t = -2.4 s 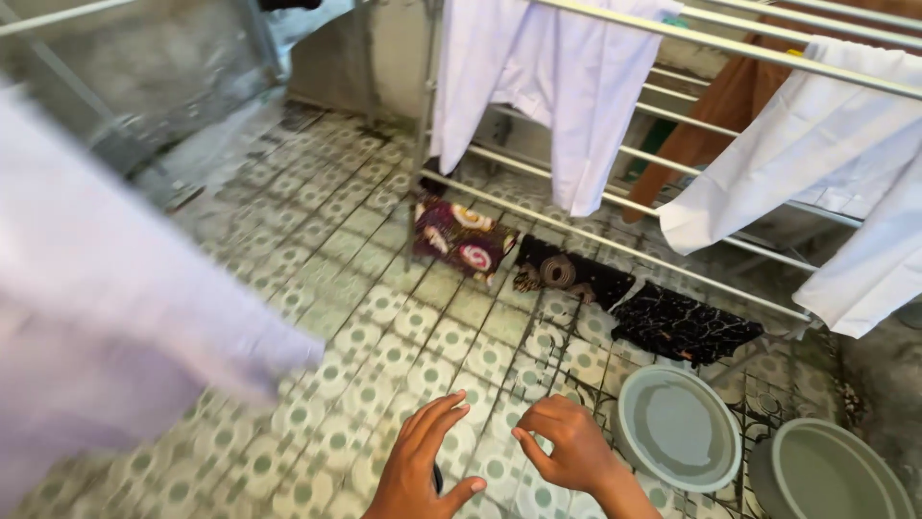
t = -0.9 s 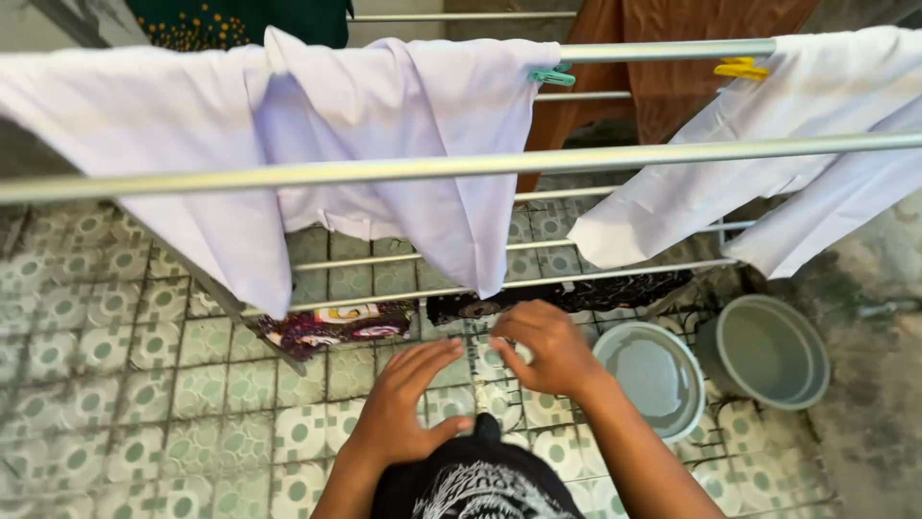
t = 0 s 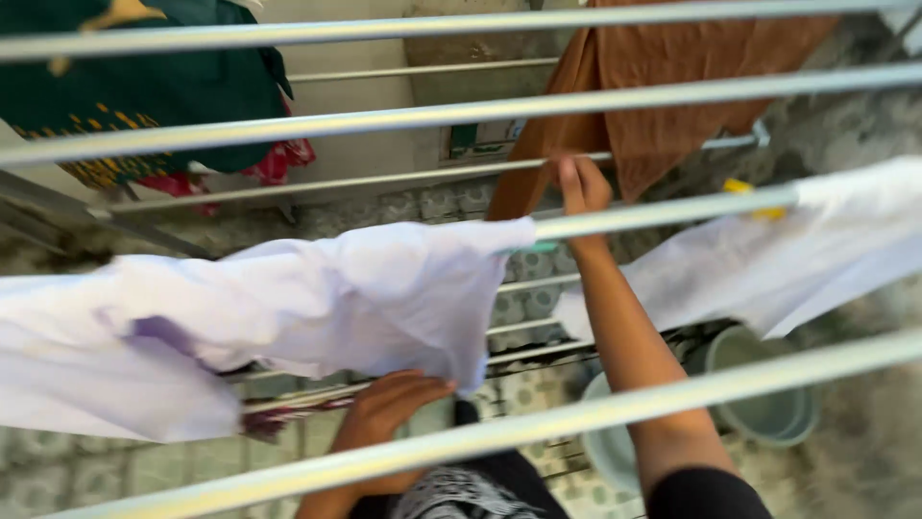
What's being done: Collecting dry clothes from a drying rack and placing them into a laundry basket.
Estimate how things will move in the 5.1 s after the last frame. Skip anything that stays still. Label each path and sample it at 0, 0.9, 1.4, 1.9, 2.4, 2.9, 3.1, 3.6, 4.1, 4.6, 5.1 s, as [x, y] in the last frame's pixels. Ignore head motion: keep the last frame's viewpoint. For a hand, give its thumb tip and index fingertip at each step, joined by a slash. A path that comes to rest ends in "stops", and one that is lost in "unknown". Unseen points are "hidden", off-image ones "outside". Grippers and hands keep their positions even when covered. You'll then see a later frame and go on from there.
brown cloth: [663, 87] [646, 78] [619, 94] [466, 209] outside outside outside hidden hidden hidden hidden
white clothespin: hidden [546, 78] [519, 207] outside outside outside hidden hidden hidden hidden hidden
left hand: [449, 457]/[449, 387] [397, 406]/[387, 382] [414, 409]/[410, 383] [479, 345]/[456, 293] outside outside outside unknown
right hand: [562, 164]/[552, 158] [547, 78]/[556, 75] [533, 216]/[535, 208] outside outside unknown

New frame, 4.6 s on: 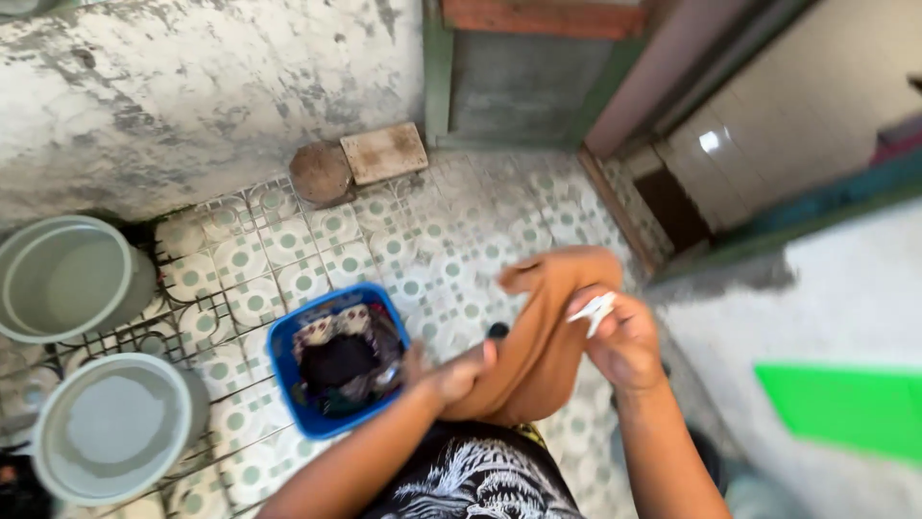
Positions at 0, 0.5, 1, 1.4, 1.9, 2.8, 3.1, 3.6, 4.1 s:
brown cloth: [540, 343] [527, 261] [438, 202] [335, 190] [321, 244] [323, 282] [331, 283] [330, 322] [257, 416]
white clothespin: [595, 310] [588, 228] [474, 185] [330, 84] [150, 86] hidden hidden hidden hidden
left hand: [459, 320]/[493, 322] [530, 243]/[518, 234] [450, 163]/[411, 146] [355, 155]/[331, 154] [320, 191]/[300, 209] [283, 240]/[271, 279] [311, 266]/[300, 276] [323, 286]/[325, 328] [413, 384]/[414, 403]
right hand: [612, 325]/[577, 309] [596, 227]/[590, 239] [487, 178]/[463, 186] [338, 75]/[331, 96] [155, 77]/[158, 88] [344, 195]/[350, 221] [296, 223]/[281, 229] [317, 278]/[287, 319] [297, 374]/[286, 386]

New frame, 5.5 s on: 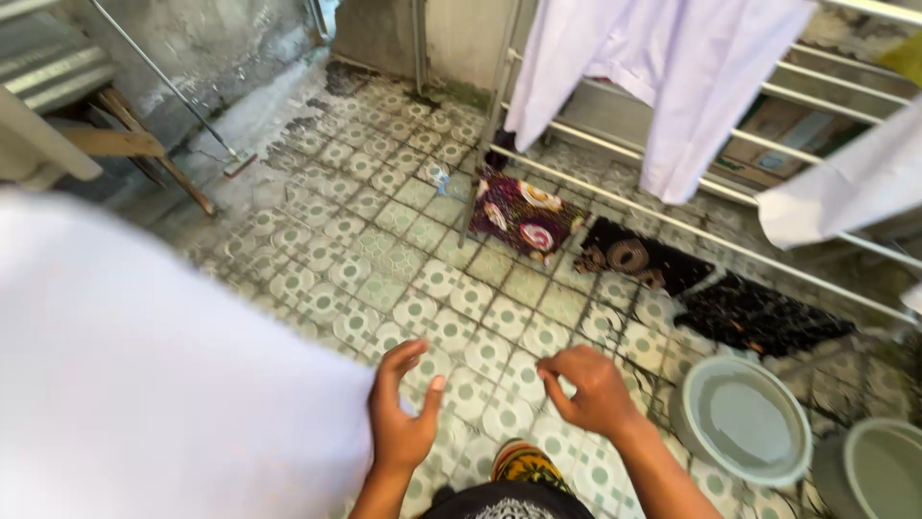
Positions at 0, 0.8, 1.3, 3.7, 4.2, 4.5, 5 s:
light grey garment: [36, 141] [36, 141] [36, 141] outside outside outside outside
left hand: [449, 381]/[429, 346] [283, 263]/[247, 260] [135, 218]/[112, 216] outside outside outside [97, 97]/[87, 91]
right hand: [544, 372]/[543, 371] [414, 192]/[411, 190] [309, 158]/[307, 158] outside outside outside [113, 40]/[76, 28]

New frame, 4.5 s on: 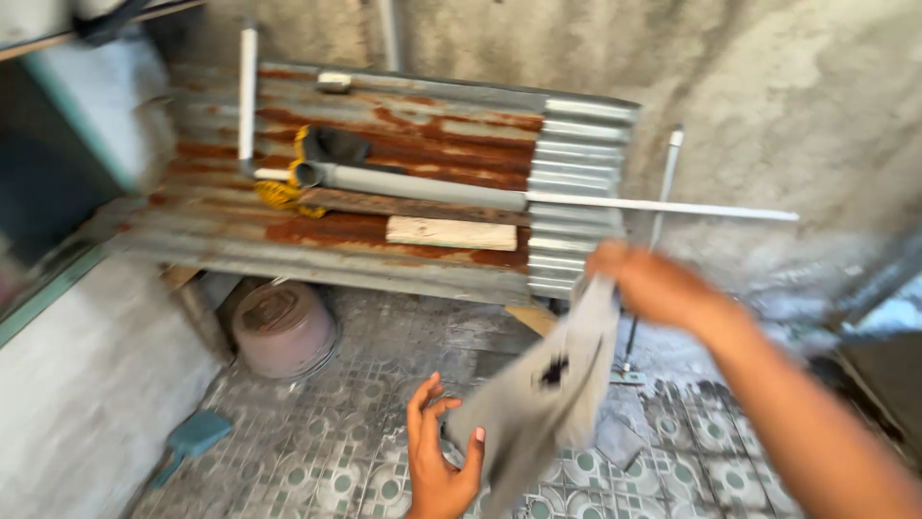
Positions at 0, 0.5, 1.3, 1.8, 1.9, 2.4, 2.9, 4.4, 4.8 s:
light grey garment: [545, 389] outside outside outside outside hidden hidden hidden hidden
left hand: [479, 429]/[459, 406] [641, 511]/[638, 484] outside outside outside unknown
right hand: [599, 273]/[588, 281] outside/[748, 515] outside unknown

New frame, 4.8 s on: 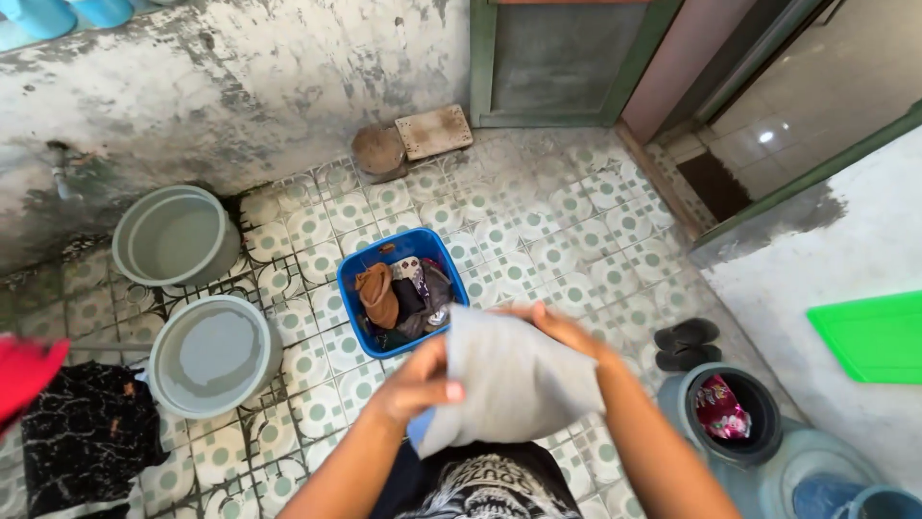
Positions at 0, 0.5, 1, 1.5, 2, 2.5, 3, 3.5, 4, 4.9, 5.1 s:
light grey garment: [504, 378] [504, 284] [460, 314] [454, 259] [449, 276] [409, 330] [409, 330] hidden hidden hidden hidden
left hand: [456, 395]/[485, 349] [446, 246]/[435, 273] [460, 295]/[436, 283] [436, 264]/[415, 265] [458, 312]/[418, 319] [449, 366]/[422, 381] [486, 449]/[481, 453] outside outside unknown
right hand: [533, 311]/[495, 312] [539, 286]/[512, 277] [458, 271]/[446, 277] [457, 230]/[421, 249] [436, 240]/[403, 266] [412, 284]/[388, 276] [452, 387]/[443, 398] outside outside unknown

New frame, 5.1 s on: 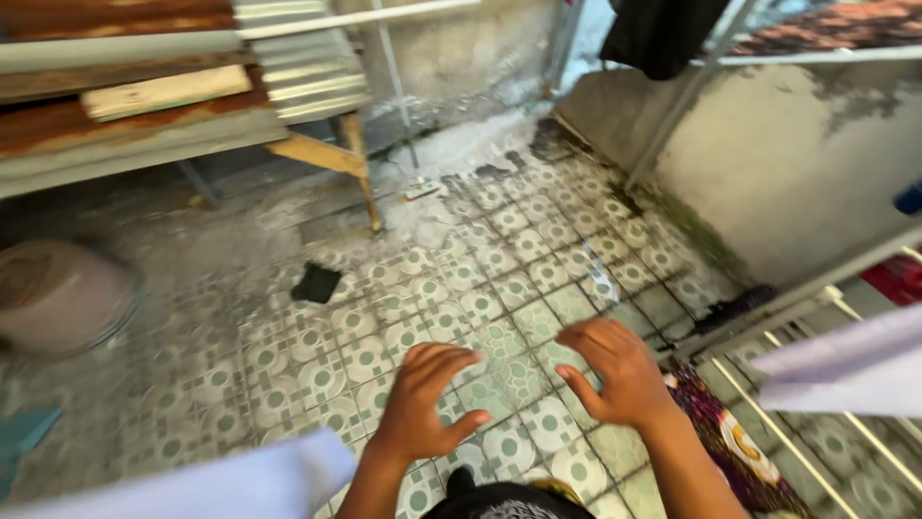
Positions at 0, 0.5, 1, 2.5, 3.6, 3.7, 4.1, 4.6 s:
black garment bag: [663, 35] [663, 35] [663, 35] outside outside outside outside outside
left hand: [490, 414]/[475, 358] [506, 286]/[501, 245] [610, 163]/[611, 138] outside [635, 20]/[631, 23] [613, 26]/[608, 27] [585, 25]/[575, 24] [592, 44]/[584, 44]
right hand: [559, 363]/[562, 339] [574, 251]/[578, 237] [656, 155]/[662, 144] [783, 30]/[784, 26] outside outside outside [744, 4]/[755, 3]

